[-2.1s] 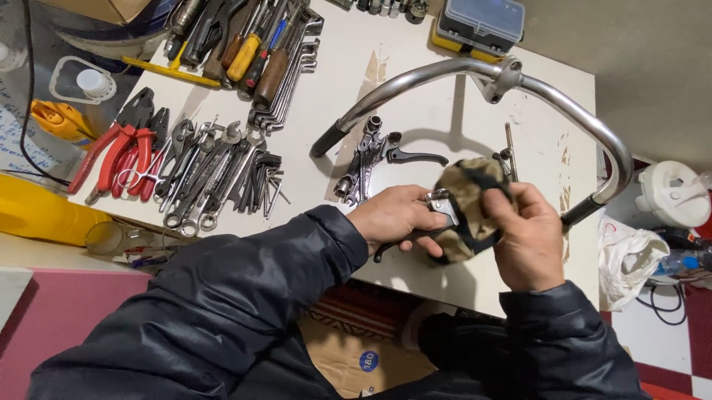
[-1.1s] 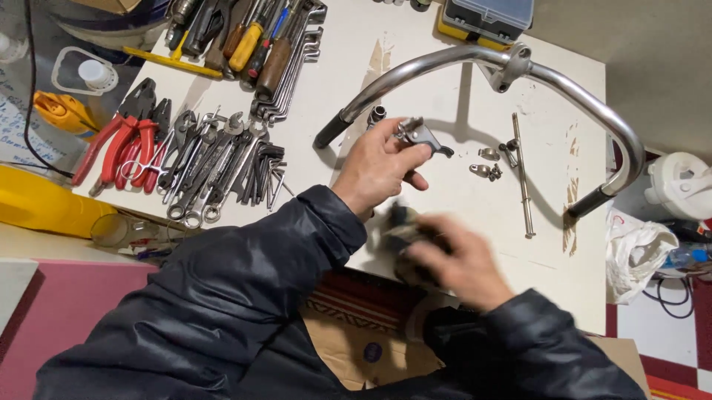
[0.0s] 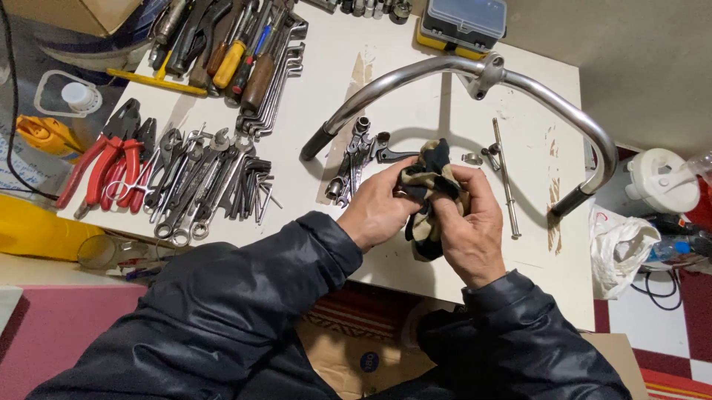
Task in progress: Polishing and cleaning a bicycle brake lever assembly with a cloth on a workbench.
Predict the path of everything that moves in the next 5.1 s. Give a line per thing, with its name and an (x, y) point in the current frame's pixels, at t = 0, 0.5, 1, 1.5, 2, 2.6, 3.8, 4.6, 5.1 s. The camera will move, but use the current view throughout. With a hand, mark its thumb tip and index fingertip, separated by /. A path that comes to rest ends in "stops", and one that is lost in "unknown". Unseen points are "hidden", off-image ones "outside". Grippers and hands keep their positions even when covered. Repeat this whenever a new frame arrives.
brake lever with silver clamp and black blade: (414, 191) (418, 188) (435, 185) (422, 192) (421, 188) (429, 188) (431, 192) (425, 186) (417, 201)
black and tan cloth: (429, 196) (440, 198) (455, 211) (442, 207) (436, 203) (444, 208) (452, 209) (446, 212) (450, 205)
left hand: (421, 205)/(426, 157) (435, 199)/(431, 164) (436, 202)/(432, 169) (432, 200)/(431, 166) (423, 203)/(424, 166) (425, 208)/(428, 167) (435, 214)/(439, 170) (428, 198)/(425, 160) (416, 145)/(434, 166)
right hand: (435, 193)/(440, 171) (446, 205)/(453, 182) (472, 176)/(475, 160) (444, 197)/(455, 184) (442, 204)/(450, 192) (447, 195)/(463, 189) (447, 193)/(468, 177) (437, 214)/(454, 179) (451, 209)/(470, 179)

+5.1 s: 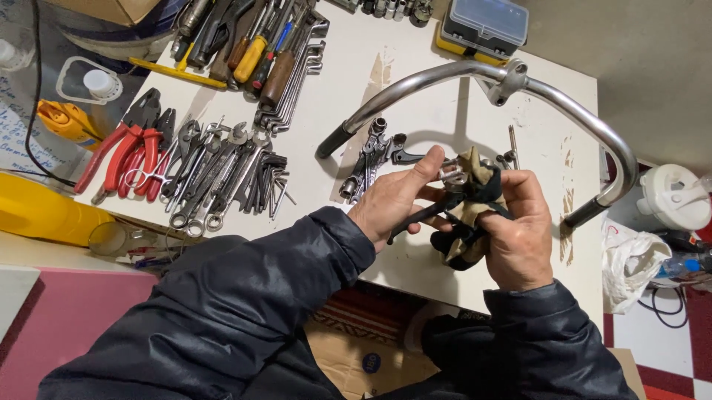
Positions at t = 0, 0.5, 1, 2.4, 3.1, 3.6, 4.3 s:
brake lever with silver clamp and black blade: (438, 202) (448, 202) (452, 212) (454, 221) (456, 222) (458, 215) (466, 211)
black and tan cloth: (469, 209) (478, 207) (476, 212) (470, 222) stops
left hand: (443, 146)/(456, 169) (462, 183)/(460, 174) (462, 201)/(460, 186) (454, 209)/(455, 201) (456, 209)/(461, 198) (454, 205)/(466, 204) (456, 208)/(466, 207)
right hand: (470, 213)/(491, 183) (475, 212)/(500, 181) (481, 207)/(489, 188) (457, 203)/(462, 188) (474, 203)/(480, 178) (473, 208)/(481, 190) (486, 194)/(491, 177)

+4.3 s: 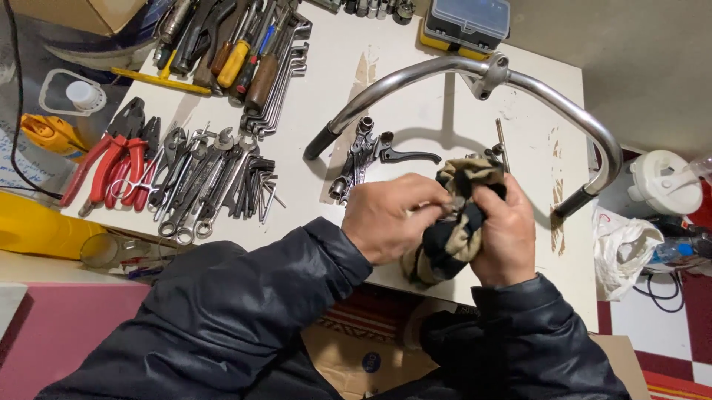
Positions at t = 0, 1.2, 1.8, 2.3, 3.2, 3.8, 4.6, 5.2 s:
brake lever with silver clamp and black blade: (449, 208) (425, 216) (427, 217) (431, 221) (435, 226) (439, 217) (427, 186) (424, 207)
black and tan cloth: (456, 220) (452, 225) (451, 222) (453, 223) (446, 229) (451, 223) (462, 226) (442, 226)
left hand: (439, 204)/(448, 204) (435, 196)/(429, 199) (439, 195)/(433, 201) (439, 208)/(434, 204) (439, 218)/(436, 209) (442, 209)/(439, 200) (446, 204)/(443, 179) (416, 211)/(436, 189)
right hand: (470, 189)/(474, 173) (451, 189)/(449, 179) (450, 188)/(451, 179) (450, 198)/(458, 181) (444, 209)/(451, 187) (461, 187)/(461, 173) (465, 190)/(465, 178) (437, 212)/(448, 183)

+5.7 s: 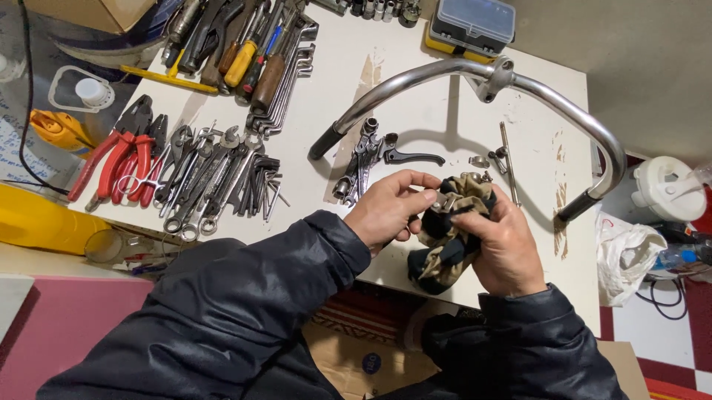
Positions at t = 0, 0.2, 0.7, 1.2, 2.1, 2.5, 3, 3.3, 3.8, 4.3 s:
brake lever with silver clamp and black blade: (437, 208) (442, 209) (440, 206) (444, 208) (430, 188) (444, 204) (443, 196) (430, 190) (426, 195) (438, 202)
black and tan cloth: (452, 233) (453, 236) (464, 220) (463, 221) (461, 225) (471, 220) (473, 227) (446, 235) (446, 221) (463, 224)
left hand: (433, 195)/(437, 184) (435, 196)/(437, 185) (433, 185)/(433, 179) (439, 188)/(438, 183) (437, 186)/(422, 174) (454, 188)/(448, 206) (449, 222)/(452, 193) (440, 213)/(441, 183) (434, 220)/(439, 193) (443, 224)/(444, 198)
right hand: (443, 218)/(455, 189) (442, 217)/(457, 196) (478, 194)/(485, 177) (460, 201)/(477, 180) (479, 190)/(481, 179) (473, 216)/(476, 193) (487, 196)/(491, 193) (471, 210)/(468, 204) (474, 207)/(452, 178) (488, 193)/(491, 181)

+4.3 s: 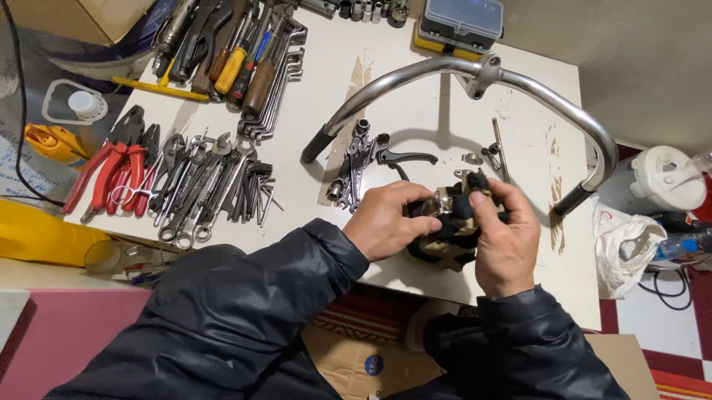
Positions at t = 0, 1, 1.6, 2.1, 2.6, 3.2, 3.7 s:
brake lever with silver clamp and black blade: (428, 201) (404, 160) (440, 194) (456, 176) (450, 164) (467, 179) (435, 208)
black and tan cloth: (454, 222) (439, 224) (423, 233) (447, 226) (453, 202) (458, 222) (476, 217)
left hand: (434, 222)/(434, 197) (396, 156)/(396, 165) (430, 200)/(425, 196) (433, 213)/(438, 175) (414, 185)/(423, 175) (433, 208)/(437, 196) (438, 210)/(436, 210)
right hand: (477, 190)/(480, 178) (451, 197)/(451, 191) (419, 214)/(436, 187) (448, 192)/(460, 177) (441, 204)/(459, 172) (448, 190)/(454, 173) (478, 184)/(478, 170)

